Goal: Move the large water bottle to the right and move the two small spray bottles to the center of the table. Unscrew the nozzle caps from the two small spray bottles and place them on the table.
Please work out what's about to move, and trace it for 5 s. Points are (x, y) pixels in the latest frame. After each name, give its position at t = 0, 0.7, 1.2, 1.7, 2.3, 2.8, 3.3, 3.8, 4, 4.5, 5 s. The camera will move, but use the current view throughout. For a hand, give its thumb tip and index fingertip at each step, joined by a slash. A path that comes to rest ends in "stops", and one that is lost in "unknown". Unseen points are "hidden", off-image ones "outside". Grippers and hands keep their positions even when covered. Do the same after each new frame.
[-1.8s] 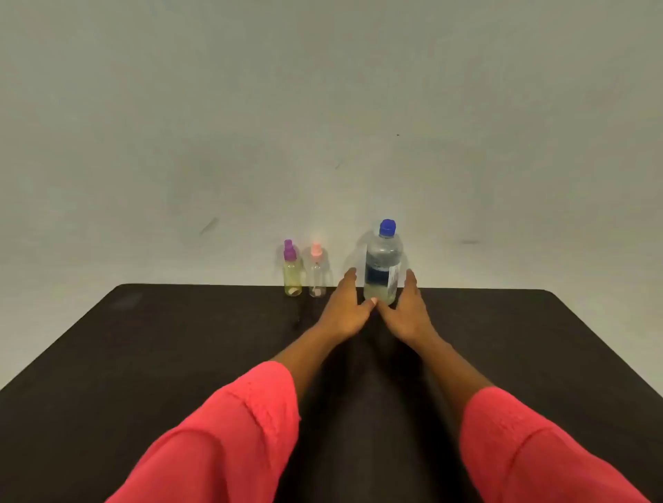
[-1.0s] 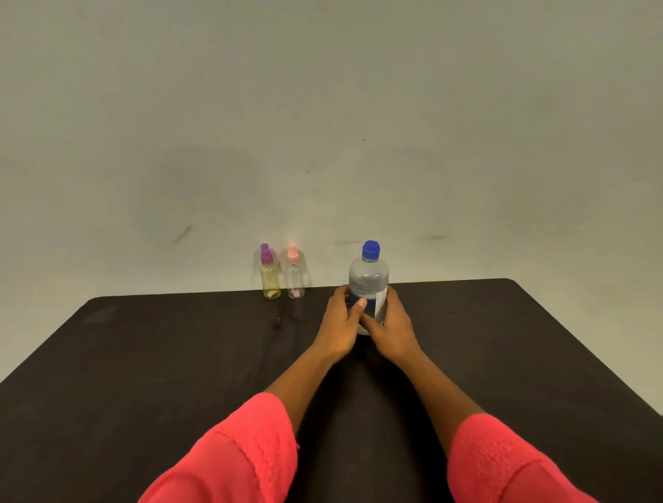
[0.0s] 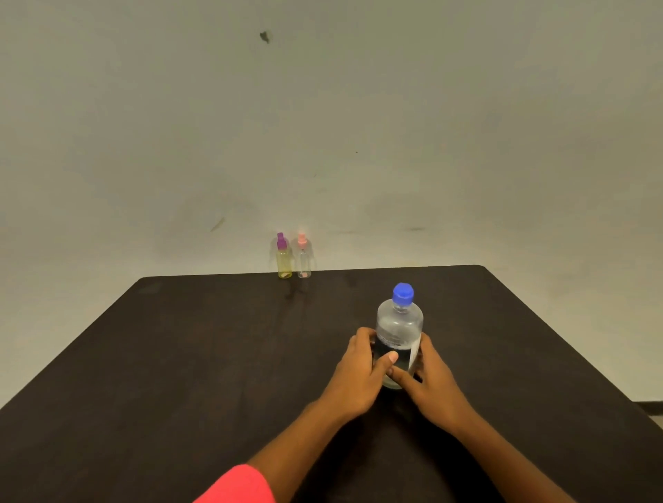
small transparent spray bottle: (304, 263) (304, 263) (304, 263) (303, 264) (298, 311) (294, 357) (298, 370) (295, 370) (295, 372) (304, 365) (308, 366)
small yellow-green spray bottle: (284, 263) (284, 263) (284, 263) (287, 263) (273, 312) (265, 363) stops
pink spray nozzle cap: (302, 240) (302, 240) (302, 240) (302, 243) (297, 285) (290, 329) (295, 338) (293, 339) (296, 338) (319, 330) (323, 334)
purple spray nozzle cap: (282, 242) (282, 242) (282, 242) (287, 245) (272, 287) (266, 331) stops
left hand: (395, 349)/(383, 328) (282, 302)/(254, 290) (289, 272)/(266, 261) (292, 270)/(284, 261) (277, 322)/(271, 302) (273, 374)/(270, 347) (278, 379)/(263, 336) (280, 393)/(262, 351) (304, 387)/(283, 337) (318, 371)/(301, 339) (316, 373)/(303, 340)
right hand: (383, 368)/(396, 325) (295, 317)/(311, 302) (305, 274)/(321, 263) (299, 270)/(307, 260) (289, 319)/(299, 304) (287, 369)/(297, 349) (284, 383)/(306, 354) (281, 362)/(303, 320) (292, 352)/(309, 320) (312, 339)/(314, 333) (319, 338)/(317, 324)

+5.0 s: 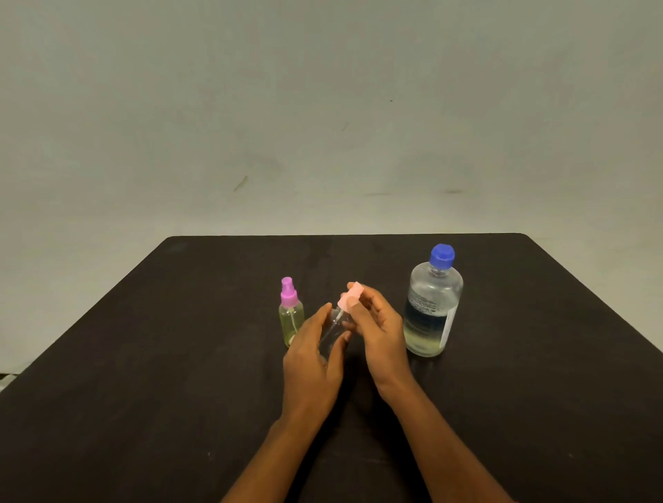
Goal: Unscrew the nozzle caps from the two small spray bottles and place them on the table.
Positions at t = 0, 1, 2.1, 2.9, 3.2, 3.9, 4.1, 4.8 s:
small transparent spray bottle: (335, 329) (332, 329) (322, 328) (324, 329) (329, 330) (341, 323) (340, 321) (320, 315)
pink spray nozzle cap: (351, 297) (359, 303) (364, 310) (369, 312) (373, 311) (386, 310) stops
left hand: (342, 337)/(330, 302) (343, 338)/(332, 302) (336, 328)/(322, 306) (339, 332)/(325, 308) (343, 336)/(328, 307) (307, 319)/(275, 293) (311, 318)/(268, 291) (301, 320)/(284, 300)
right hand: (347, 301)/(345, 286) (352, 303)/(357, 281) (356, 303)/(354, 293) (348, 332)/(361, 303) (354, 302)/(342, 291) (337, 318)/(344, 290) (339, 315)/(349, 285) (316, 319)/(332, 282)

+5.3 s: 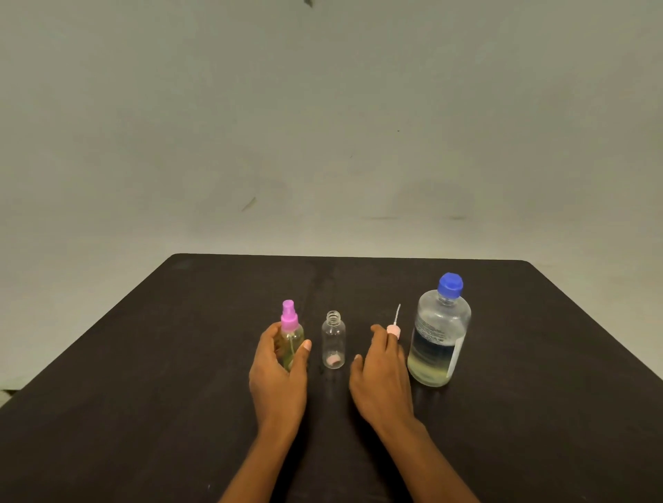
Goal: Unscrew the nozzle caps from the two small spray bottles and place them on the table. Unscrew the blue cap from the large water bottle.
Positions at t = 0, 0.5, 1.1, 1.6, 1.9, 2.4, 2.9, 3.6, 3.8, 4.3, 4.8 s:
small yellow-green spray bottle: (290, 346) (303, 339) (303, 339) (308, 342) (308, 342) (287, 337) (283, 343) stops
purple spray nozzle cap: (289, 316) (332, 332) (339, 337) (343, 339) (342, 340) (387, 325) (376, 332) (367, 340) stops
left hand: (308, 342)/(290, 323) (312, 348)/(302, 318) (307, 348)/(305, 316) (312, 350)/(311, 317) (312, 351)/(309, 317) (293, 348)/(280, 314) (300, 341)/(279, 318) (296, 356)/(261, 317) (291, 351)/(248, 314) (435, 353)/(408, 284) (453, 339)/(432, 288)
right hand: (358, 353)/(372, 323) (335, 330)/(340, 315) (324, 342)/(333, 316) (329, 338)/(332, 321) (326, 343)/(331, 318) (378, 322)/(378, 307) (356, 351)/(363, 317) (389, 318)/(400, 292) (427, 306)/(482, 286) (434, 284)/(447, 272) (439, 285)/(443, 270)

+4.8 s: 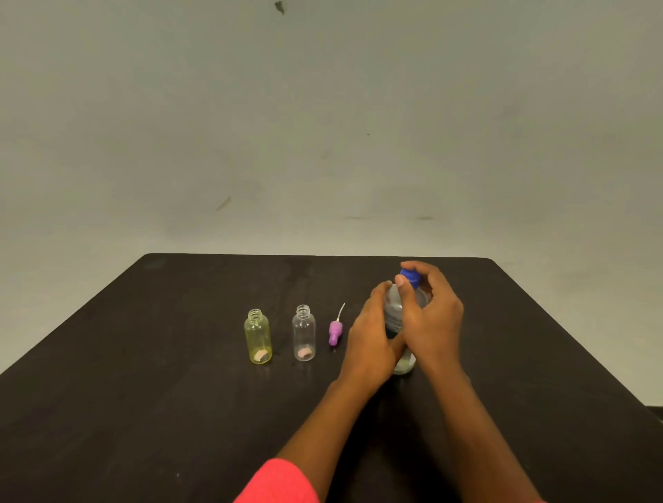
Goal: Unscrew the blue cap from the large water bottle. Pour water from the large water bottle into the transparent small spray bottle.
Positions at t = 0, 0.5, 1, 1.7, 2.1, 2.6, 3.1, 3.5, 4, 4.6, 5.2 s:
large clear water bottle: (402, 326) (404, 331) (402, 331) (405, 331) (406, 330) (397, 333) (390, 339) (384, 337) (383, 334) (401, 323) (401, 324)
blue bottle cap: (410, 277) (410, 277) (412, 277) (427, 255) (440, 297) hidden hidden hidden hidden hidden hidden
small transparent spray bottle: (304, 334) (304, 334) (304, 334) (304, 334) (304, 334) (304, 334) (304, 334) (304, 334) (305, 330) (321, 338) (332, 339)
left hand: (413, 327)/(395, 281) (419, 326)/(395, 282) (421, 327)/(393, 282) (427, 327)/(393, 281) (426, 329)/(392, 283) (416, 329)/(383, 281) (417, 340)/(367, 283) (326, 339)/(291, 292) (318, 334)/(291, 307) (337, 346)/(316, 319) (342, 349)/(327, 314)
right hand: (400, 277)/(403, 264) (394, 274)/(418, 254) (399, 278)/(413, 252) (418, 260)/(422, 235) (435, 291)/(442, 291) (406, 335)/(400, 321) (421, 316)/(407, 308) (373, 339)/(398, 300) (363, 343)/(396, 299) (372, 339)/(415, 295) (379, 341)/(411, 296)

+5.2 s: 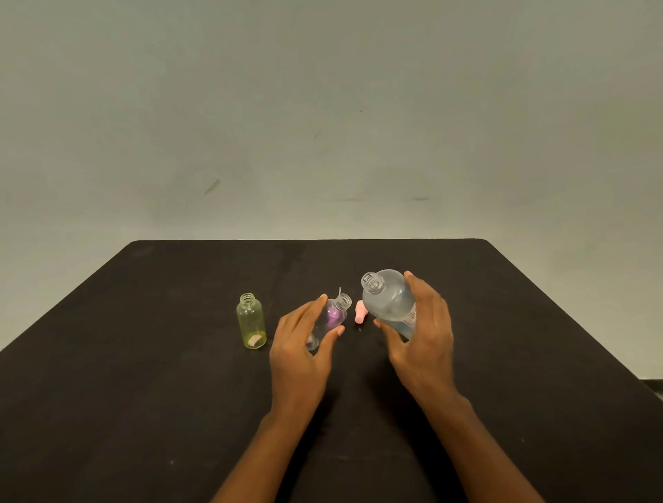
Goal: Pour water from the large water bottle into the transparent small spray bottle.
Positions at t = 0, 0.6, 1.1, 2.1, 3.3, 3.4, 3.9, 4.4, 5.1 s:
large clear water bottle: (399, 303) (409, 298) (409, 299) (413, 299) stops
right hand: (375, 322)/(408, 275) (389, 320)/(402, 271) (392, 321)/(398, 271) (403, 321)/(399, 271) (413, 318)/(401, 271) stops

